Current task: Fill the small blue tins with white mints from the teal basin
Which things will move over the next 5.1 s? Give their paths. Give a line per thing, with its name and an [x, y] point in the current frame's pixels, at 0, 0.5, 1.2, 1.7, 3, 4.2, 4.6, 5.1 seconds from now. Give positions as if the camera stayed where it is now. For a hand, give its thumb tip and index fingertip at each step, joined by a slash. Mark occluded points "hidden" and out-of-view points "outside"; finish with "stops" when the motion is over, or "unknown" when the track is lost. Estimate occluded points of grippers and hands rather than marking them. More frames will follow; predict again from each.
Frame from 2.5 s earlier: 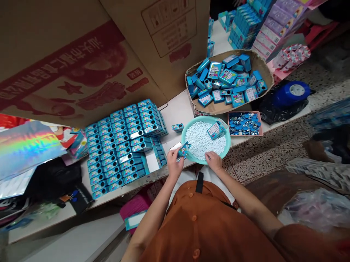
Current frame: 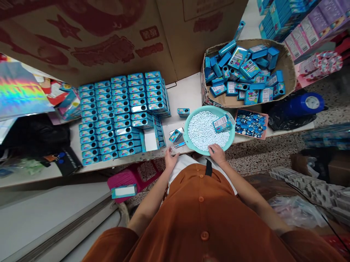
left hand: [179, 153]/[171, 147] [176, 154]/[170, 148] [173, 152]/[168, 147] [173, 152]/[170, 148] [173, 152]/[171, 148] [177, 134]/[173, 127] [173, 139]/[171, 133] [169, 144]/[168, 139]
right hand: [210, 147]/[207, 148] [196, 141]/[196, 137] [194, 139]/[194, 138] [194, 140]/[194, 138] [177, 133]/[174, 133] [213, 145]/[211, 146] [197, 143]/[196, 140] [196, 140]/[195, 141]

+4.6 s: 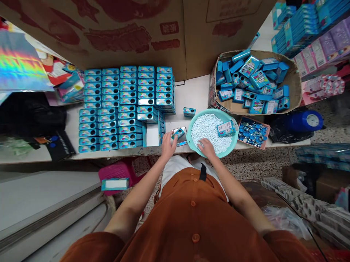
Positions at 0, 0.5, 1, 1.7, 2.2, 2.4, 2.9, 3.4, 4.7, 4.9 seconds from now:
small blue tin: [178, 134] [178, 134] [178, 134] [178, 134] [178, 135] [180, 134] [165, 135] [149, 126] stops
left hand: [177, 138]/[176, 132] [172, 142]/[171, 137] [171, 140]/[171, 135] [170, 139]/[170, 134] [178, 138]/[175, 131] [182, 137]/[179, 129] [160, 140]/[165, 131] [146, 129]/[152, 123] [180, 127]/[183, 114] [186, 117]/[189, 106]
right hand: [199, 144]/[198, 142] [198, 141]/[196, 142] [191, 135]/[189, 135] [205, 140]/[204, 140] [213, 149]/[211, 149] stops

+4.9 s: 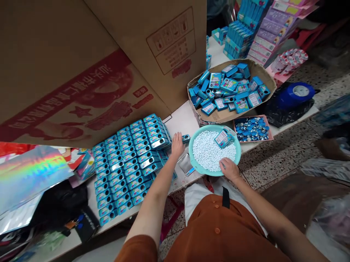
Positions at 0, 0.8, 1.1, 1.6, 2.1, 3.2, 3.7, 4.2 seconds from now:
small blue tin: [185, 138] [183, 162] [184, 162] [184, 162] [184, 162] [194, 163] stops
left hand: [184, 144]/[182, 134] [183, 168]/[180, 164] [187, 171]/[178, 162] [190, 195]/[188, 193] [189, 184]/[188, 182] [196, 168]/[191, 162] stops

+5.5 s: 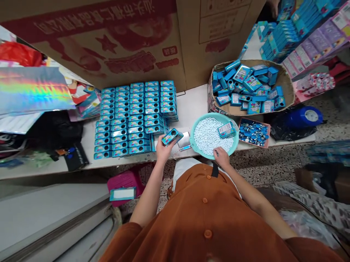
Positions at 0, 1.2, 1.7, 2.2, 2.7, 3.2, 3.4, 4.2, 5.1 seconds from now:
small blue tin: [172, 137] [181, 139] [182, 139] [182, 139] [182, 139] [181, 135] [190, 133] [195, 135] [179, 141]
left hand: [176, 140]/[169, 136] [184, 142]/[178, 137] [174, 167]/[172, 166] [176, 168]/[175, 168] [180, 155]/[175, 151] [183, 138]/[179, 132] [188, 139]/[188, 132] [192, 141]/[193, 133] [181, 144]/[177, 140]

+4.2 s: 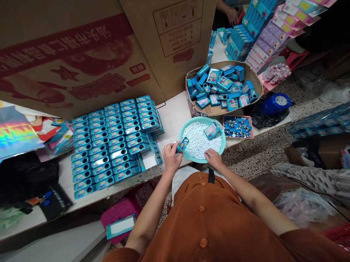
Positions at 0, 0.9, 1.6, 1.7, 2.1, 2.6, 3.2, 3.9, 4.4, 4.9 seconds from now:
small blue tin: [183, 145] [168, 154] [171, 150] [171, 150] [171, 149] [171, 149] [169, 148] [181, 146] [173, 148] [170, 149]
left hand: [180, 152]/[180, 143] [171, 157]/[166, 154] [172, 156]/[165, 149] [172, 159]/[165, 153] [178, 171]/[175, 168] [175, 169]/[173, 167] [173, 149]/[167, 146] [181, 148]/[179, 141] [177, 150]/[170, 146] [172, 152]/[167, 148]

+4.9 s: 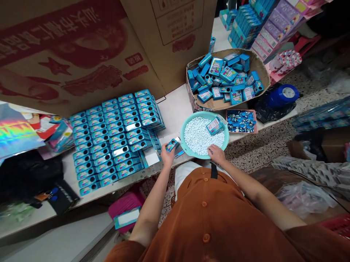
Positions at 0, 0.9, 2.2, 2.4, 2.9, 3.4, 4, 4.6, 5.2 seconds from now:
left hand: [174, 147]/[169, 144] [181, 166]/[173, 162] unknown
right hand: [209, 150]/[208, 150] [209, 150]/[208, 151] [196, 146]/[192, 140] unknown

